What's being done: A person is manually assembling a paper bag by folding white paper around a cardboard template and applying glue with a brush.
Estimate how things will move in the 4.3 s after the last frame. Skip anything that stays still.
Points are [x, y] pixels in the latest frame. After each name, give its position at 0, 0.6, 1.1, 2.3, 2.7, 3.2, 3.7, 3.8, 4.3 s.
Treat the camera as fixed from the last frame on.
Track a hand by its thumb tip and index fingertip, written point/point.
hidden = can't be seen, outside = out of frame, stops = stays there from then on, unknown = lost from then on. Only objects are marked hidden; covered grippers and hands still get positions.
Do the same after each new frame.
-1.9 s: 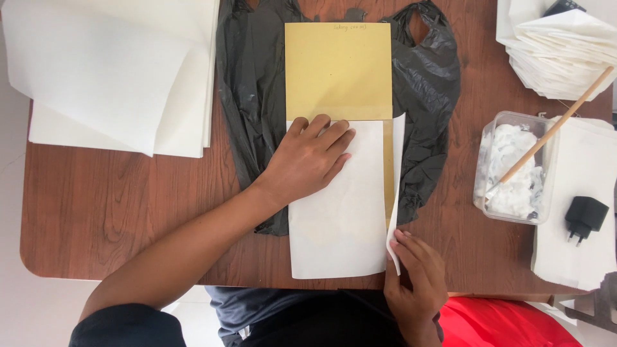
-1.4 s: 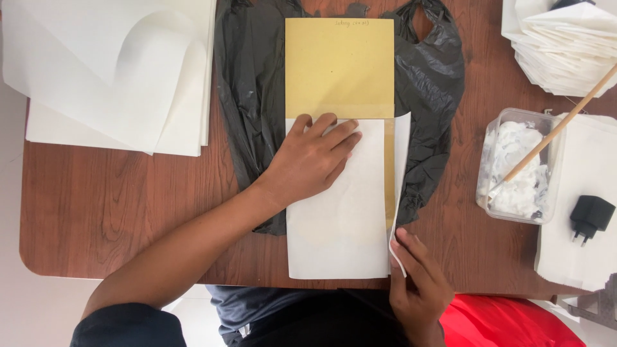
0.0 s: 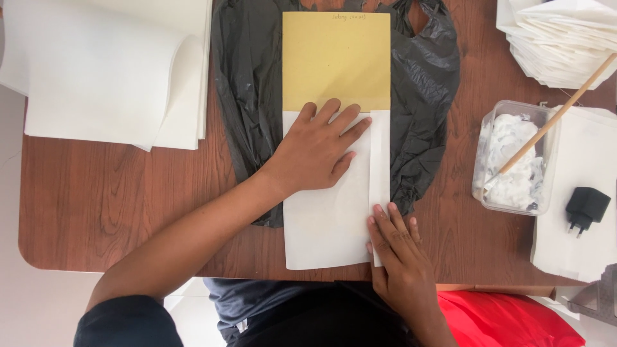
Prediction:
left hand: [352, 152]/[364, 120] [361, 141]/[359, 116] [363, 140]/[370, 116] [382, 164]/[369, 115] [373, 153]/[365, 112] [371, 144]/[364, 113] stops
right hand: [375, 244]/[369, 220] [375, 246]/[372, 246] [372, 247]/[371, 251] [391, 158]/[394, 129] [384, 156]/[381, 132] stops

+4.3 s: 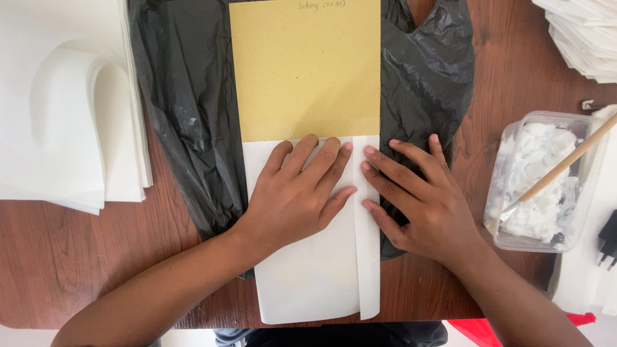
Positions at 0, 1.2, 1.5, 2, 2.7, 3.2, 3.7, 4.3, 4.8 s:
white paper sheet folded into a bag: [314, 239] [315, 239] [313, 243] [314, 248] [313, 247] [313, 245] [311, 254] [310, 247] [311, 245]
left hand: [356, 185]/[346, 146] [355, 192]/[345, 154] [362, 207]/[350, 150] [363, 211]/[348, 157] [363, 211]/[348, 156] [362, 213]/[347, 157] [361, 216]/[349, 161] [344, 193]/[348, 156] [362, 217]/[345, 157]
right hand: [363, 197]/[363, 169] [363, 200]/[364, 171] [359, 209]/[364, 173] [363, 240]/[361, 202] [382, 302]/[354, 281] outside/[358, 313] [372, 242]/[368, 205] [318, 343]/[353, 255] outside/[350, 327]

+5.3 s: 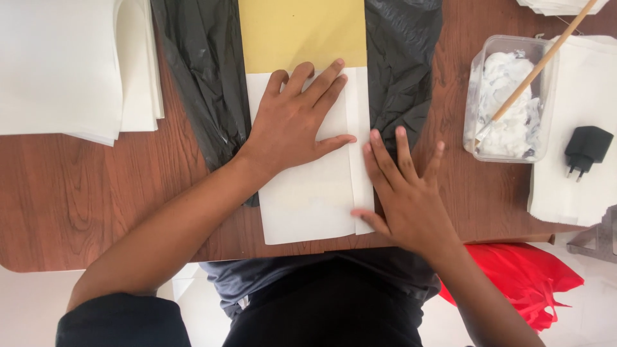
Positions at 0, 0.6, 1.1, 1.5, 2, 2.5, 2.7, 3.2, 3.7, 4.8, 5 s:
white paper sheet folded into a bag: [310, 166] [312, 163] [313, 165] [311, 167] [311, 166] [312, 164] [313, 164] [310, 165] [316, 159] [318, 162] [319, 157]
yellow cardboard template: [304, 31] [304, 31] [304, 31] [304, 31] [304, 31] [304, 31] [304, 31] [304, 31] [304, 31] outside outside
left hand: [358, 137]/[338, 77] [356, 139]/[337, 78] [357, 136]/[339, 77] [352, 130]/[336, 84] [334, 112]/[341, 79] [324, 111]/[340, 80] [328, 108]/[339, 81] [325, 114]/[336, 92] [332, 114]/[339, 88] [331, 108]/[343, 78] [321, 100]/[333, 64]
right hand: [348, 213]/[367, 146] [361, 298]/[362, 234] [361, 131]/[361, 90] [357, 128]/[354, 86] [341, 246]/[345, 176] [354, 316]/[341, 254] [384, 215]/[372, 184] [357, 237]/[351, 201] [394, 207]/[386, 187] [363, 87]/[370, 81] [363, 87]/[361, 71]

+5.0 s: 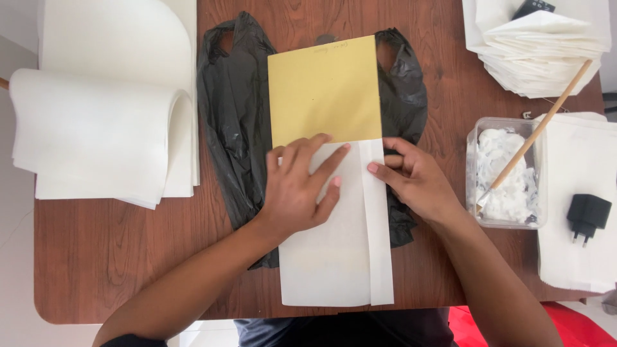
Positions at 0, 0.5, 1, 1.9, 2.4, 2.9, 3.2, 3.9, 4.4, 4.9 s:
white paper sheet folded into a bag: [334, 226] [334, 205] [332, 210] [327, 215] [333, 213] [332, 214] [328, 212] [329, 215] [323, 210] [318, 211]
yellow cardboard template: [325, 94] [340, 67] [332, 80] [342, 90] [348, 87] [347, 87] [344, 85] [339, 86] [329, 81] [324, 79]
left hand: [336, 179]/[345, 149] [260, 139]/[283, 140] [281, 146]/[288, 145] [290, 147]/[296, 138] [296, 156]/[297, 143] [299, 150]/[305, 151] [295, 149]/[305, 144] [294, 144]/[296, 153] [285, 138]/[289, 143] [285, 138]/[285, 136]
right hand: [371, 165]/[370, 150] [382, 160]/[377, 143] [384, 153]/[376, 150] [385, 171]/[386, 135] [386, 170]/[395, 118] [390, 170]/[395, 121] [384, 159]/[427, 92] [383, 156]/[380, 165] [384, 159]/[369, 157] [379, 159]/[371, 178]

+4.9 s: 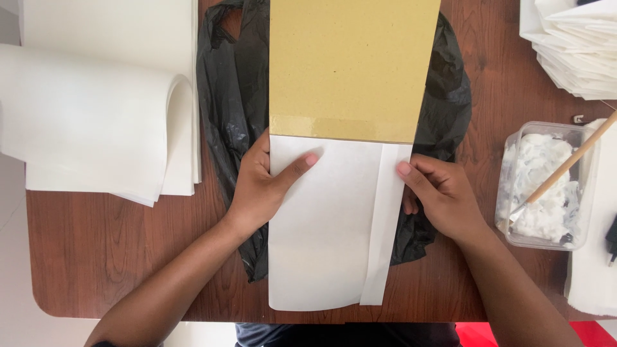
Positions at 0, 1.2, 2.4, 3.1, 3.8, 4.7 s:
white paper sheet folded into a bag: [333, 224] [341, 228] [353, 217] [348, 221] [345, 231] [347, 225]
yellow cardboard template: [348, 69] [342, 71] [358, 69] [339, 100] [333, 89] [333, 94]
left hand: [299, 141]/[299, 138] [326, 161]/[307, 141] [293, 143]/[281, 116] [339, 186]/[346, 168] [342, 194]/[342, 162] [341, 196]/[347, 165]
right hand: [405, 166]/[392, 186] [406, 162]/[398, 184] [421, 151]/[412, 167] [397, 150]/[412, 179] [386, 152]/[428, 163] [394, 229]/[386, 191]

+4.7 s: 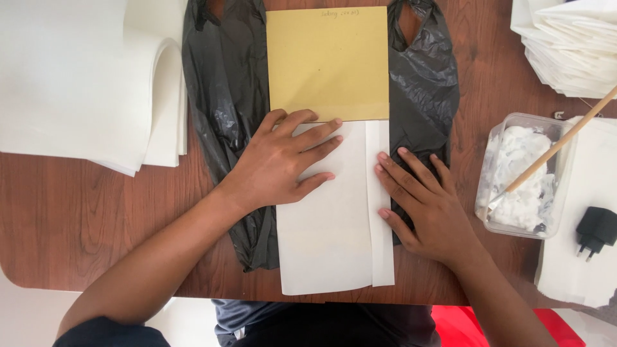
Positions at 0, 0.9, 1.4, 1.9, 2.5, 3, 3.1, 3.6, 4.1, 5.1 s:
white paper sheet folded into a bag: [333, 204] [335, 205] [333, 210] [336, 205] [327, 206] [333, 205] [333, 204] [335, 211] [337, 225] [335, 228]
left hand: [329, 175]/[337, 144] [334, 174]/[340, 144] [352, 150]/[368, 131] [374, 169]/[362, 127] [373, 169]/[362, 127] [378, 173]/[370, 135] [377, 173]/[370, 143] [379, 196]/[364, 159] [374, 228]/[382, 161] [372, 242]/[379, 172]
right hand: [378, 210]/[374, 172] [379, 204]/[372, 168] [377, 207]/[372, 171] [386, 238]/[381, 231] [373, 327]/[378, 284] [397, 291]/[394, 274] [392, 289]/[389, 272] [393, 287]/[398, 273] [388, 281]/[394, 277] [399, 290]/[387, 280]

